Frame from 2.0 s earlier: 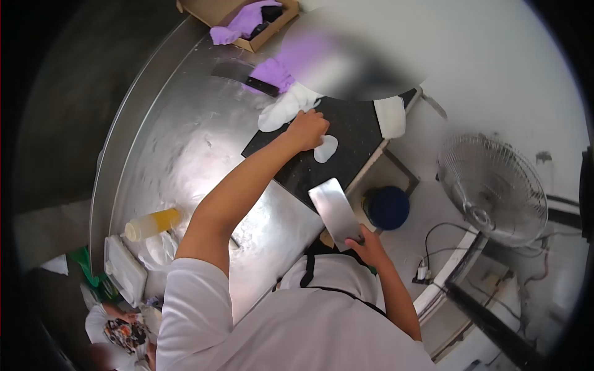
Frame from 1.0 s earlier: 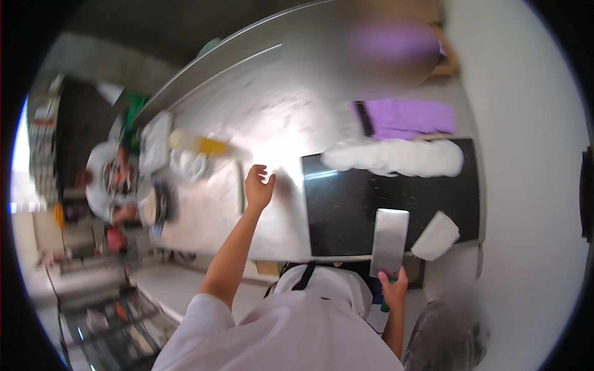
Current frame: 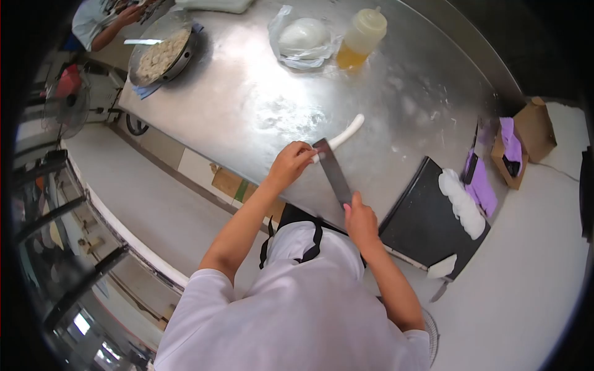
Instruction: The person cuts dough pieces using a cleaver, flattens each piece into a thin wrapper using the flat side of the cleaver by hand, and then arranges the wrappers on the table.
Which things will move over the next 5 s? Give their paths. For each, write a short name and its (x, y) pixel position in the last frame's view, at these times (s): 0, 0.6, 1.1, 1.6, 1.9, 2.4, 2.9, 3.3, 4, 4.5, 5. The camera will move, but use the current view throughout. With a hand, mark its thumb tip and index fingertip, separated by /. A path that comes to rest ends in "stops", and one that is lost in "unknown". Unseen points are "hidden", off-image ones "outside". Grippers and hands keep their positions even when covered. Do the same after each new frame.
green-handled cleaver: (333, 174) (415, 267) (436, 296) (432, 271) (421, 285) (398, 252) (415, 245) (420, 245) (418, 252) (423, 250) (413, 250)
dough piece / wrapper: (316, 158) (410, 247) (412, 247) stops
left hand: (311, 162)/(314, 154) (409, 243)/(415, 244) (422, 260)/(439, 240) (421, 264)/(436, 246) (429, 258)/(441, 249) (416, 260)/(440, 248) (411, 258)/(434, 258) (410, 259)/(433, 263) (415, 264)/(440, 259) (422, 262)/(448, 254) (410, 258)/(434, 260)
right hand: (345, 206)/(352, 199) (394, 277)/(396, 277) (427, 298)/(423, 292) (427, 278)/(419, 277) (413, 291)/(403, 290) (382, 258)/(385, 258) (396, 255)/(402, 259) (401, 254)/(406, 258) (398, 267)/(409, 264) (404, 266)/(419, 263) (393, 264)/(405, 263)

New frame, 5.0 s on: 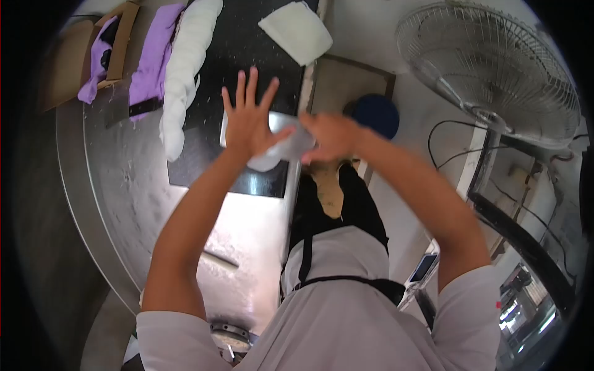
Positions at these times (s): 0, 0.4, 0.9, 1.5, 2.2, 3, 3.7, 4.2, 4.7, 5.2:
green-handled cleaver: (274, 135) (271, 131) (277, 74) (288, 214) (287, 135) (321, 116) (293, 94) (283, 91) (272, 63) (220, 1)
row of overlapping dough wrappers: (185, 72) (185, 72) (185, 72) (185, 72) (185, 72) (185, 72) (185, 72) (185, 72) (186, 60) (140, 103)
dough piece / wrapper: (264, 160) (264, 160) (264, 160) (232, 160) (174, 154) hidden hidden hidden hidden hidden
left hand: (292, 126)/(277, 78) (288, 130)/(285, 78) (269, 145)/(285, 105) (226, 164)/(224, 157) (159, 172)/(148, 177) (228, 12)/outside (215, 6)/outside (204, 4)/outside (182, 1)/(181, 2) (118, 36)/(118, 37)
right hand: (307, 159)/(307, 121) (297, 162)/(303, 121) (298, 106)/(299, 83) (318, 228)/(326, 211) (327, 144)/(327, 127) (338, 127)/(334, 116) (325, 100)/(324, 92) (320, 94)/(321, 85) (313, 84)/(313, 72) (235, 24)/outside

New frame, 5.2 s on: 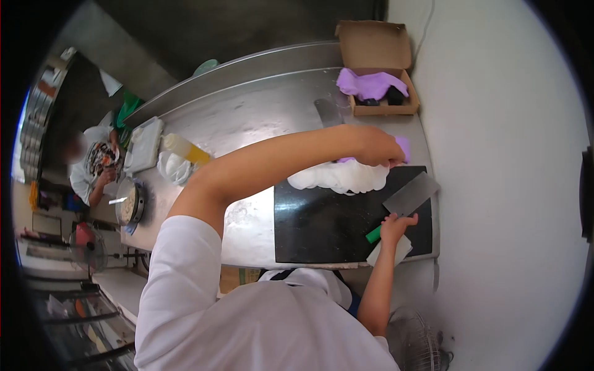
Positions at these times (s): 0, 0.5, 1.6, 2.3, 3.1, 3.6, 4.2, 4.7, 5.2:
green-handled cleaver: (409, 197) (403, 197) (403, 197) (403, 197) (403, 197) (403, 198) (413, 194) (311, 217) (299, 210)
dough log: (215, 207) (215, 207) (215, 207) (215, 207) (214, 206) (243, 199) (314, 204) (310, 204) (317, 201)
row of overlapping dough wrappers: (341, 177) (321, 179) (227, 185) (153, 178) (160, 183) stops
left hand: (386, 166)/(386, 164) (342, 166)/(348, 164) (221, 244)/(229, 229) (147, 215)/(150, 215) (211, 226)/(201, 214) (241, 200)/(241, 192) (289, 217)/(294, 209) (288, 212)/(287, 205) (285, 200)/(281, 195)
right hand: (392, 212)/(411, 213) (311, 195)/(329, 170) (195, 172)/(199, 148) (140, 150)/(150, 146) (326, 229)/(333, 213) (369, 226)/(384, 219) (395, 213)/(406, 212) (312, 245)/(322, 239) (292, 236)/(299, 235)

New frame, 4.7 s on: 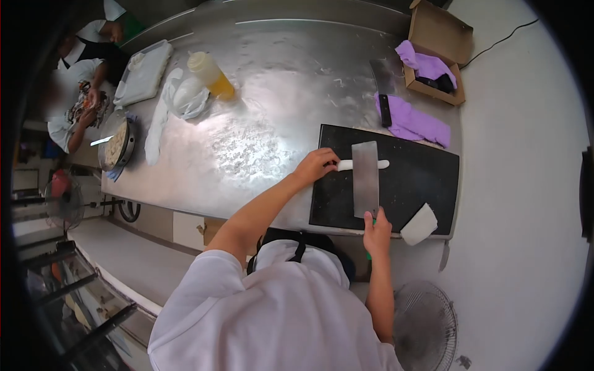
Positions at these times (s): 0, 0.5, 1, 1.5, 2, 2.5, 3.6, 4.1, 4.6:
green-handled cleaver: (366, 181) (344, 166) (382, 250) (409, 270) (443, 257) (424, 230) (360, 213) (366, 208) (383, 212)
dough piece / wrapper: hidden (331, 152) (344, 186) (355, 215) hidden hidden hidden hidden (372, 212)
left hand: (335, 170)/(337, 162) (337, 157)/(335, 150) (206, 104)/(197, 101) (347, 214)/(360, 201) (384, 228)/(392, 196) (376, 236)/(387, 205) (357, 230)/(381, 205) (356, 234)/(388, 220) (369, 233)/(401, 224)
right hand: (367, 212)/(374, 207) (340, 198)/(344, 197) (360, 268)/(363, 267) (382, 287)/(384, 285) (417, 269)/(406, 267) (411, 246)/(397, 252) (332, 240)/(351, 236) (336, 228)/(355, 229) (345, 231)/(366, 235)

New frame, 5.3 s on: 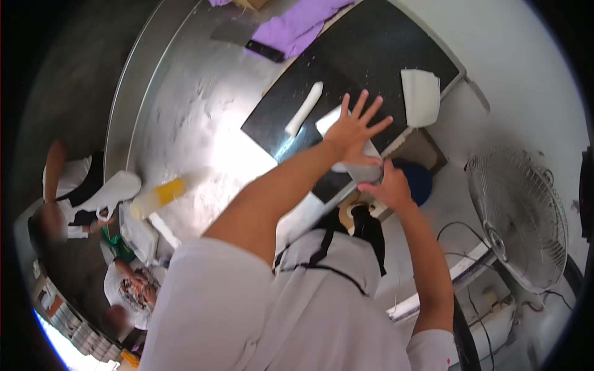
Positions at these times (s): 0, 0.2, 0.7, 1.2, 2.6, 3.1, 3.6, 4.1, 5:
green-handled cleaver: (354, 148) (360, 125) (353, 137) (364, 126) (369, 163) (375, 137) (310, 133) (403, 175) (421, 114)
dough piece / wrapper: (340, 167) (340, 167) (340, 167) (340, 167) (386, 25) (378, 18) stops
dough piece / wrapper: hidden hidden hidden hidden hidden hidden (284, 134) (344, 159) hidden
left hand: (376, 165)/(392, 120) (387, 136)/(391, 89) (370, 149)/(388, 108) (380, 140)/(409, 109) (384, 28)/(377, 13) (262, 110)/(263, 97) (285, 138)/(279, 133) (344, 162)/(349, 146) (385, 156)/(379, 117)
right hand: (359, 184)/(380, 160) (375, 162)/(395, 141) (362, 180)/(384, 161) (369, 160)/(388, 141) (390, 191)/(393, 181) (401, 164)/(400, 153) (341, 160)/(343, 143) (396, 206)/(411, 191) (424, 135)/(425, 146)

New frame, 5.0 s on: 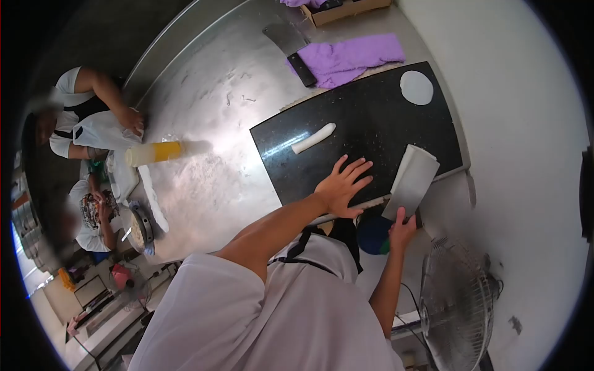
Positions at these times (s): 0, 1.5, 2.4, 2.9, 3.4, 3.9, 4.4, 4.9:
green-handled cleaver: (409, 187) (341, 223) (328, 194) (334, 199) (345, 191) (354, 179) (350, 181) (357, 176)
left hand: (359, 211)/(370, 177) (165, 183)/(187, 185) (341, 213)/(374, 182) (336, 222)/(374, 206) (354, 215)/(386, 190) (369, 196)/(394, 161) (363, 201)/(392, 172) (359, 199)/(397, 185)
right hand: (402, 206)/(400, 214) (335, 247)/(339, 246) (318, 223)/(346, 215) (320, 222)/(348, 219) (333, 226)/(361, 220) (350, 217)/(379, 201) (345, 220)/(373, 207) (345, 208)/(372, 202)

